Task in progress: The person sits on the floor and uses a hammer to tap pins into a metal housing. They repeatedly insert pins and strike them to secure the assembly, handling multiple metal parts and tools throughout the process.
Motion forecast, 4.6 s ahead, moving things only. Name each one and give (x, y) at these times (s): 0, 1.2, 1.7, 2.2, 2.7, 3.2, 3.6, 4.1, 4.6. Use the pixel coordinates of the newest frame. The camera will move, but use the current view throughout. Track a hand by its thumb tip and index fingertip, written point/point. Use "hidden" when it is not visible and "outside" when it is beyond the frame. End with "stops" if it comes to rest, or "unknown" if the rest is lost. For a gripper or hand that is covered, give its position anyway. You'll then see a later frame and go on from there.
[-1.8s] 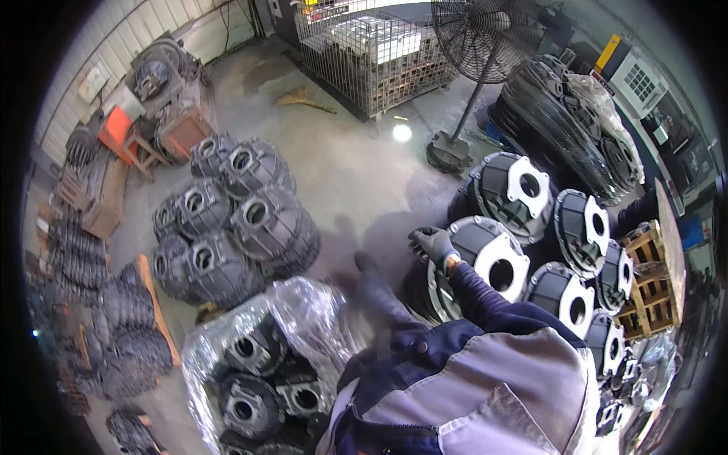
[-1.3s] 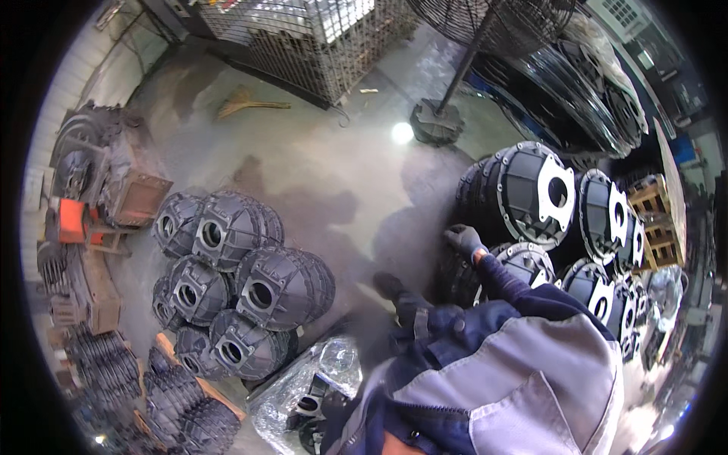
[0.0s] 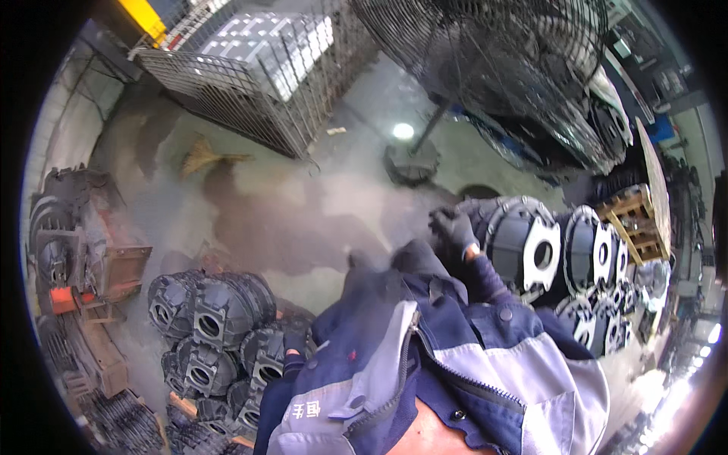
left hand: (307, 330)/(307, 328) (310, 313)/(308, 314) (329, 321)/(327, 321) (340, 313)/(341, 320) (382, 331)/(380, 331) (419, 385)/(424, 372) (461, 357)/(465, 351) (489, 359)/(495, 353) (485, 351)/(501, 346)
right hand: (434, 214)/(430, 216) (396, 175)/(396, 179) (372, 180)/(372, 182) (379, 184)/(379, 188) (359, 152)/(360, 158) (302, 283)/(304, 281) (304, 350)/(305, 348) (345, 381)/(346, 378) (355, 424)/(354, 419)

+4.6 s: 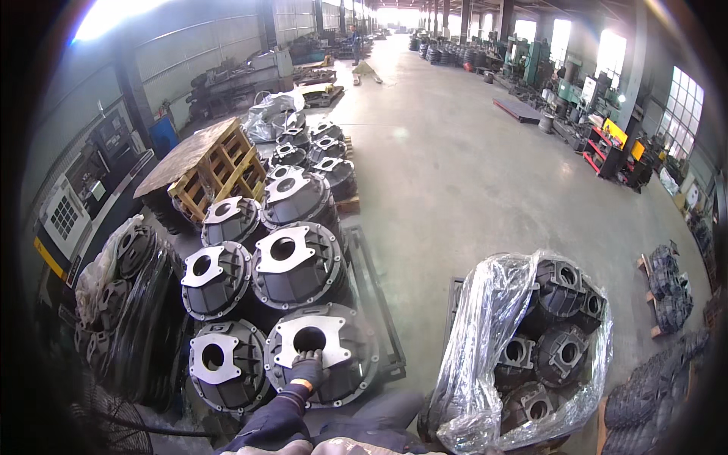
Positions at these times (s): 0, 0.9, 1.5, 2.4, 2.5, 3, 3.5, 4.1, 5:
left hand: (329, 372)/(319, 352) (348, 301)/(338, 305) (407, 200)/(400, 202) (522, 178)/(520, 177) (547, 177)/(544, 177) (564, 187)/(563, 186) (614, 186)/(612, 186) (617, 195)/(616, 194) (654, 214)/(652, 211)
right hand: (485, 430)/(481, 433) (483, 295)/(481, 298) (502, 264)/(502, 274) (558, 255)/(555, 259) (562, 248)/(558, 252) (625, 242)/(623, 242) (624, 234)/(622, 234) (666, 247)/(665, 248) (678, 259)/(677, 261)

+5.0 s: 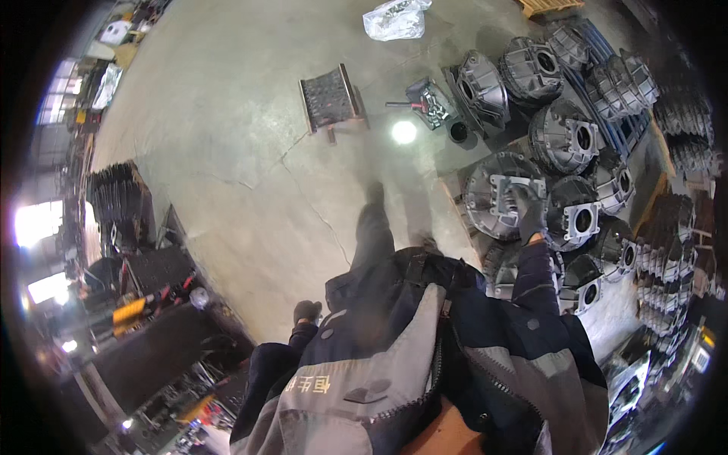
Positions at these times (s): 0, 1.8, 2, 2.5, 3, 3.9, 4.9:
red-handled hammer: (411, 106) (411, 106) (411, 106) (410, 117) (434, 101) (479, 63) (475, 67)
small folding stool: (330, 100) (333, 115) (334, 117) (364, 104) (371, 100) stops
left hand: (318, 301)/(312, 307) (328, 123)/(324, 125) (325, 123)/(317, 124) (362, 108)/(361, 108) (481, 43)/(483, 43) (496, 66)/(490, 69) (496, 68)/(493, 71)
right hand: (513, 198)/(511, 194) (392, 112)/(391, 122) (391, 112)/(390, 124) (396, 115)/(393, 119) (424, 104)/(417, 105) (462, 67)/(464, 75) (460, 73)/(467, 77)

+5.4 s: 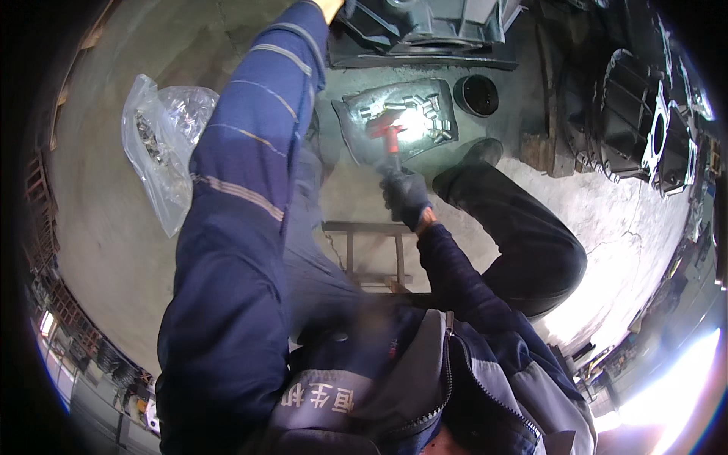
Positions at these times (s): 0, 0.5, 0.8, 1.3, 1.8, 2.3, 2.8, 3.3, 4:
red-handled hammer: (391, 142) (389, 153) (389, 153) (389, 153) (389, 153) (389, 153) (393, 148) (513, 50) hidden
gray metal bell housing: (427, 20) (429, 24) outside outside outside outside (438, 1) outside outside
round-headed steel driver pin: hidden hidden hidden (444, 97) outside outside outside stops
right hand: (386, 165)/(382, 171) (425, 127)/(432, 123) (414, 99)/(432, 99) (438, 91)/(447, 96) outside (414, 19)/outside (382, 167)/(377, 174) (484, 131)/(483, 115) (599, 29)/(615, 25)

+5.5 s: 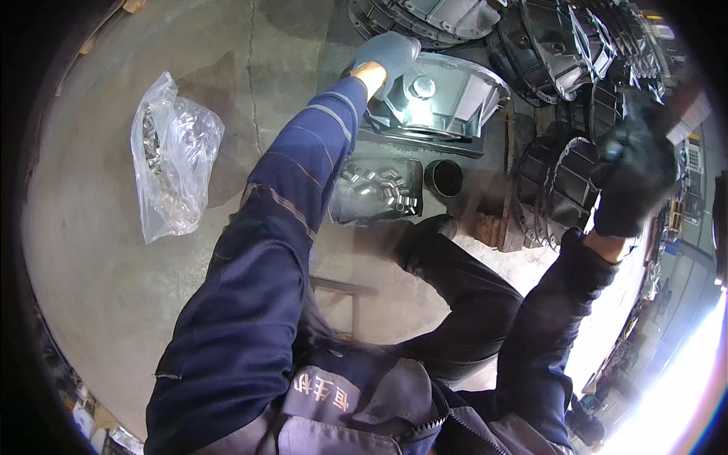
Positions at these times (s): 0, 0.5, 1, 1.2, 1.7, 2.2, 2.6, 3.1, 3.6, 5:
red-handled hammer: (679, 116) (663, 79) (621, 59) (587, 118) (659, 153) (684, 151) (614, 68) (511, 69) (448, 136) (377, 215)
gray metal bell housing: (440, 97) (441, 97) (440, 98) (441, 98) (441, 99) (440, 99) (438, 100) (437, 99) (432, 97) (423, 99)
round-headed steel driver pin: (422, 88) (422, 88) (422, 88) (422, 88) (422, 88) (422, 88) (422, 88) (422, 88) (422, 88) (442, 122)
left hand: (411, 48)/(403, 51) (418, 45)/(406, 50) (410, 48)/(406, 49) (409, 51)/(409, 51) (423, 45)/(406, 51) (412, 46)/(404, 49) (412, 43)/(404, 50) (412, 44)/(403, 51) (408, 49)/(401, 51) (370, 49)/(354, 59)
right hand: (606, 116)/(598, 114) (590, 114)/(597, 109) (576, 111)/(579, 109) (506, 134)/(516, 127) (553, 115)/(552, 107) (570, 121)/(573, 119) (566, 119)/(573, 114) (499, 135)/(513, 134) (434, 187)/(437, 188) (421, 129)/(432, 118)

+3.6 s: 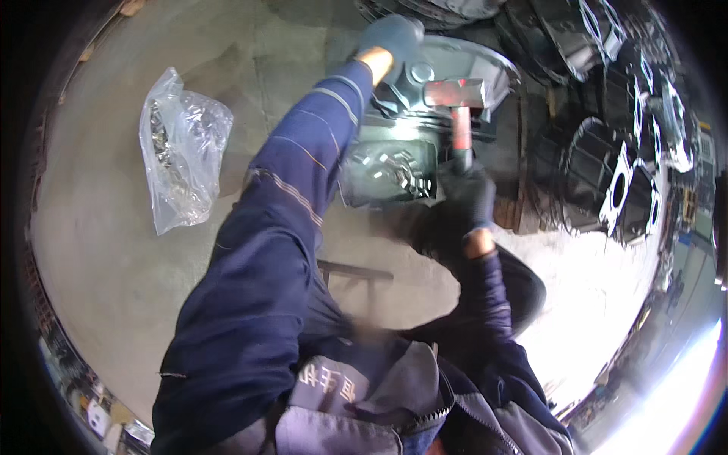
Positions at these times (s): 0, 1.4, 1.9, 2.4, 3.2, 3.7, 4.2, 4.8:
red-handled hammer: (460, 116) (390, 198) stops
gray metal bell housing: (441, 77) (433, 79) (435, 83) (443, 70) (446, 86) (441, 74) (421, 90) (433, 78)
round-headed steel driver pin: (420, 73) (448, 99) hidden hidden hidden hidden hidden hidden
left hand: (413, 30)/(407, 32) (375, 32)/(360, 42) (368, 38)/(361, 48) (443, 7)/(416, 5) (435, 21)/(400, 39) (427, 9)/(396, 18) (420, 8)/(391, 12) (409, 10)/(376, 26)
right hand: (446, 168)/(449, 169) (431, 109)/(442, 97) (409, 129)/(407, 122) (461, 111)/(435, 96) (480, 119)/(456, 101) (459, 107)/(445, 96) (435, 171)/(433, 175) (408, 165)/(412, 169)

